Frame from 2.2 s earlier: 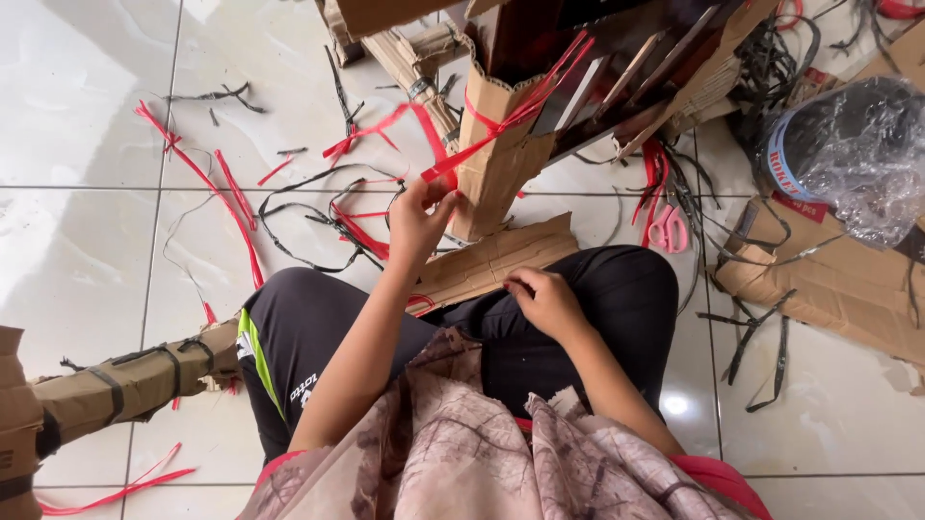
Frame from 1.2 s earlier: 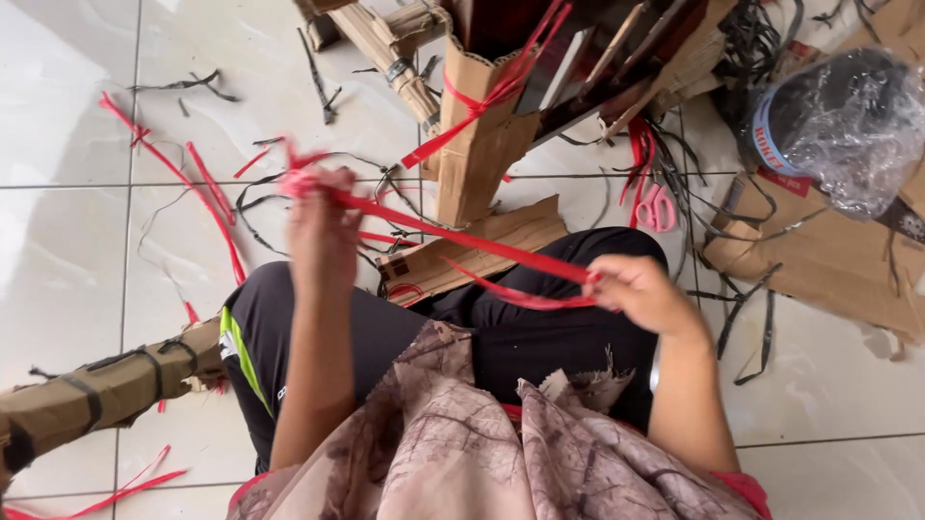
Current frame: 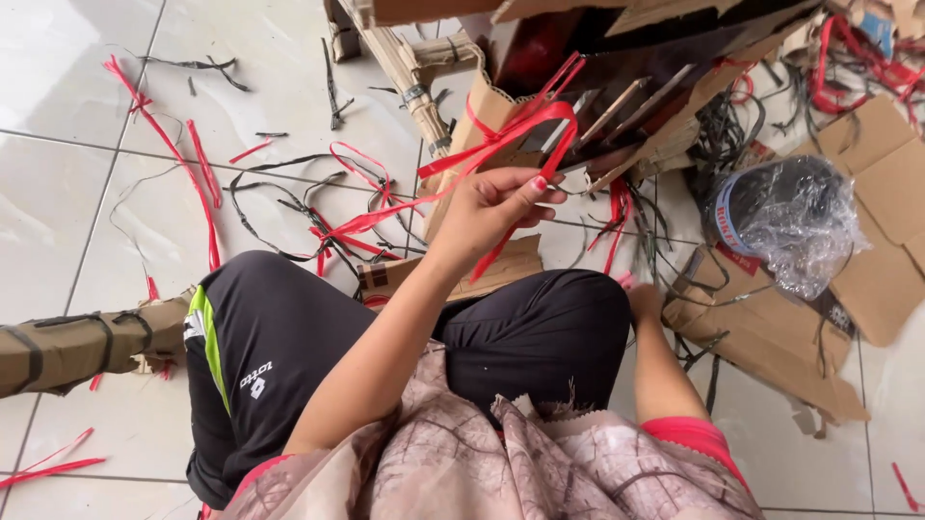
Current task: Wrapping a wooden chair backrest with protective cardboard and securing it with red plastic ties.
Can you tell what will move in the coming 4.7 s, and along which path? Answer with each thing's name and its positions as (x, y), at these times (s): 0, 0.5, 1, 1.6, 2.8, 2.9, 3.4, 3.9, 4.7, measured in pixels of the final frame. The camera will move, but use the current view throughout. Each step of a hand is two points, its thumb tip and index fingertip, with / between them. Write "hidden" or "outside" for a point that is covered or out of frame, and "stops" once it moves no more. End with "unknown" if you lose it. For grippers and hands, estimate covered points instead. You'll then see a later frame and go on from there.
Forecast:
pink-handled scissors: (629, 277) (663, 311) (602, 248) (543, 248) hidden hidden hidden hidden (518, 252)
red plastic tie: (558, 152) (542, 188) (521, 213) (465, 226) (528, 177) (526, 190) (533, 257) (545, 267) (539, 263)
left hand: (542, 182)/(553, 178) (514, 208)/(521, 208) (511, 220)/(515, 217) (478, 182)/(486, 181) (520, 265)/(510, 258) (513, 263)/(500, 261) (523, 231)/(519, 225) (528, 231)/(527, 225) (536, 241)/(541, 225)
right hand: (625, 287)/(634, 300) (675, 359)/(665, 354) (621, 304)/(626, 295) (533, 243)/(537, 257) (489, 262)/(505, 278) (498, 256)/(509, 271) (562, 216)/(574, 231) (536, 241)/(545, 231) (569, 234)/(564, 232)

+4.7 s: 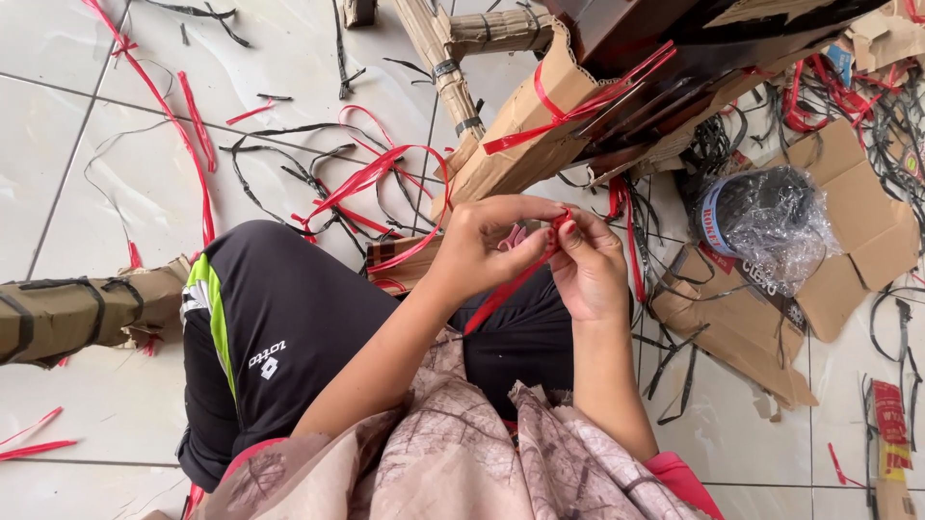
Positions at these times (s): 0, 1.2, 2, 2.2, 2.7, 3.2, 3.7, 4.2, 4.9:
red plastic tie: (543, 253) (538, 245) (618, 232) (581, 196) (578, 225) (543, 213) (544, 259) (556, 268) (503, 252)
left hand: (550, 232)/(559, 216) (543, 226)/(550, 220) (569, 275)/(578, 269) (552, 253)/(556, 245) (555, 262)/(553, 256) (430, 159)/(442, 176) (510, 325)/(512, 330) (510, 226)/(481, 173) (536, 173)/(515, 116)
right hand: (570, 226)/(565, 224) (535, 225)/(540, 234) (661, 211)/(658, 204) (569, 252)/(571, 255) (557, 252)/(561, 259) (651, 257)/(648, 270) (549, 236)/(511, 248) (584, 229)/(574, 219) (532, 181)/(539, 144)

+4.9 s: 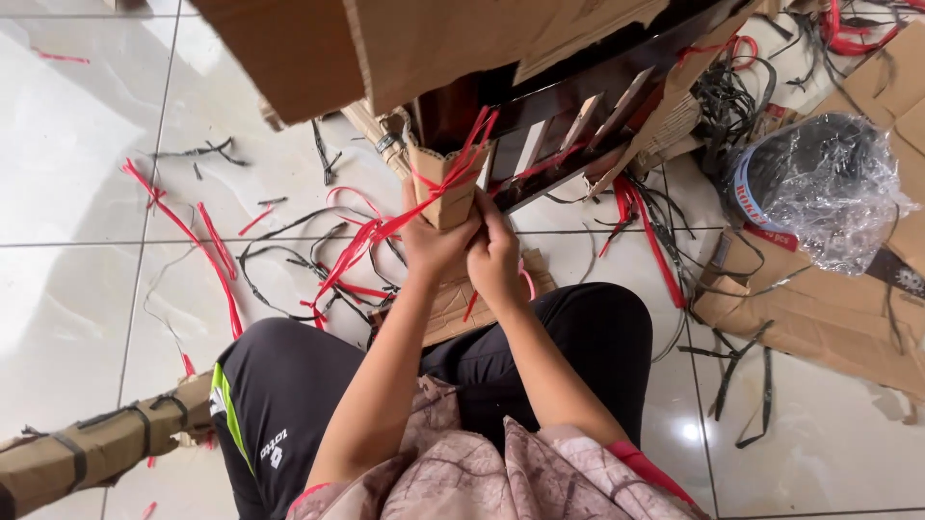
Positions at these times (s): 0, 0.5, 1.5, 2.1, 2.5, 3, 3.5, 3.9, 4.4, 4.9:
red plastic tie: (473, 300) (531, 214) (491, 261) (469, 286) (361, 170) (399, 184) (441, 283) (520, 235) (489, 244) (482, 246)
left hand: (483, 215)/(442, 173) (444, 245)/(454, 202) (433, 215)/(435, 198) (459, 158)/(466, 154) (392, 188)/(400, 187) (446, 189)/(417, 193) (438, 266)/(438, 278) (487, 233)/(506, 219) (496, 254)/(483, 265) (474, 235)/(480, 228)
right hand: (481, 224)/(471, 190) (484, 213)/(464, 198) (478, 229)/(459, 187) (481, 221)/(460, 210) (494, 217)/(490, 201) (502, 219)/(500, 203) (495, 224)/(494, 213) (513, 276)/(503, 280) (504, 253)/(499, 253) (499, 260)/(473, 255)

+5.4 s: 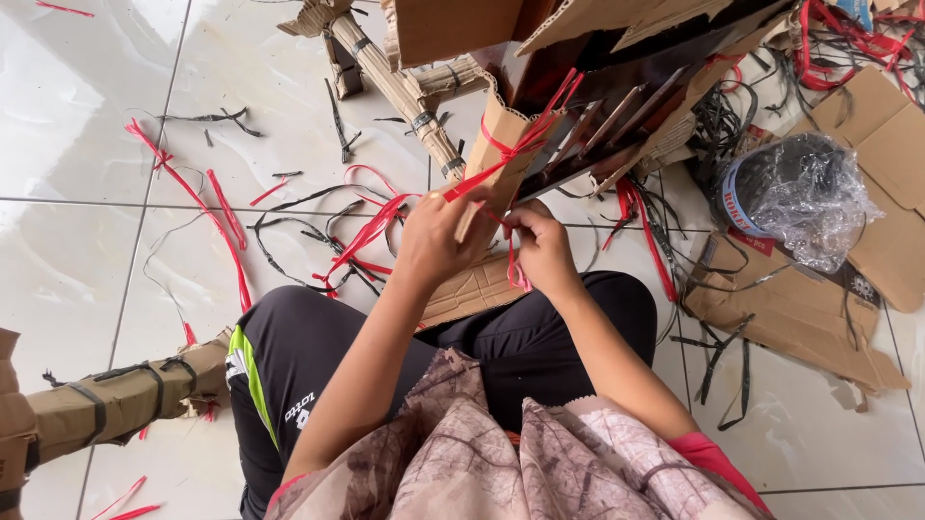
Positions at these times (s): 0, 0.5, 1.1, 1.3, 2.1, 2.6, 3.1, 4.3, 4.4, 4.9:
red plastic tie: (507, 234) (490, 207) (515, 215) (517, 212) (513, 216) (484, 206) (470, 211) (475, 218) (472, 214) (479, 210)
left hand: (488, 211)/(490, 195) (452, 213)/(463, 227) (477, 215)/(486, 237) (496, 205)/(500, 228) (493, 235)/(491, 217) (490, 209)/(491, 207) (481, 209)/(479, 204) (479, 230)/(477, 222) (476, 226)/(476, 219) (447, 218)/(455, 220)
right hand: (517, 221)/(508, 239) (545, 204)/(525, 203) (538, 224)/(533, 226) (543, 216)/(532, 227) (532, 228)/(531, 241) (494, 224)/(503, 202) (497, 213)/(481, 216) (487, 231)/(478, 234) (484, 232)/(477, 232) (514, 200)/(515, 212)

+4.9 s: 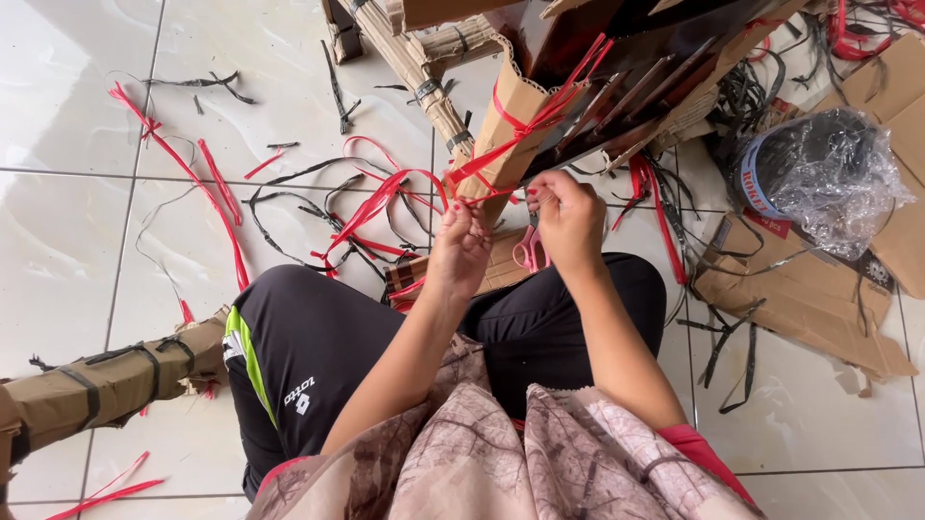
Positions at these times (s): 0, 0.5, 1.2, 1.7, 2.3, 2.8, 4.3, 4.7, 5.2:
pink-handled scissors: (530, 243) (530, 243) (541, 225) (581, 184) (550, 181) (573, 195) (420, 309) (476, 307) (579, 281)
red plastic tie: (379, 198) (379, 198) (523, 253) (242, 293) (355, 221) (386, 217) (378, 325) (529, 356) (559, 245)
left hand: (457, 199)/(466, 201) (431, 195)/(427, 189) (509, 341)/(516, 346) (239, 278)/(222, 314) (338, 247)/(362, 264) (362, 237)/(365, 255) (329, 327)/(353, 307) (419, 404)/(452, 385) (503, 279)/(521, 257)
right hand: (529, 182)/(530, 194) (561, 190)/(556, 189) (495, 249)/(518, 225) (508, 206)/(520, 201) (487, 201)/(500, 208) (516, 206)/(517, 211) (431, 299)/(400, 319) (485, 324)/(475, 322) (543, 254)/(526, 262)

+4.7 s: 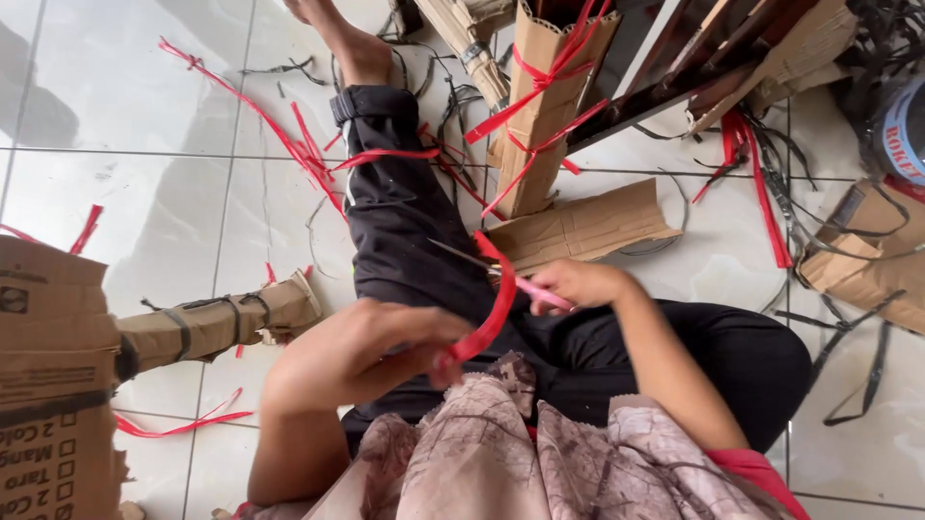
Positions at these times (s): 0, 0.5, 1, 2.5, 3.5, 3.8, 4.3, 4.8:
pink-handled scissors: (517, 282) (632, 258) stops
red plastic tie: (500, 303) (598, 220) (563, 240) (532, 287) (502, 243) (508, 247) (534, 221) (491, 168)
folded cardboard strip: (581, 231) (581, 231) (581, 231) (581, 227) (602, 222) stops
left hand: (438, 360)/(469, 346) (552, 256)/(572, 234) (571, 238)/(576, 239) (493, 231)/(488, 213) (510, 160)/(516, 160) (508, 150)/(516, 149) (488, 158)/(492, 158) (509, 157)/(505, 165)
right hand: (553, 309)/(542, 307) (617, 237)/(600, 246) (548, 286)/(549, 286) unknown

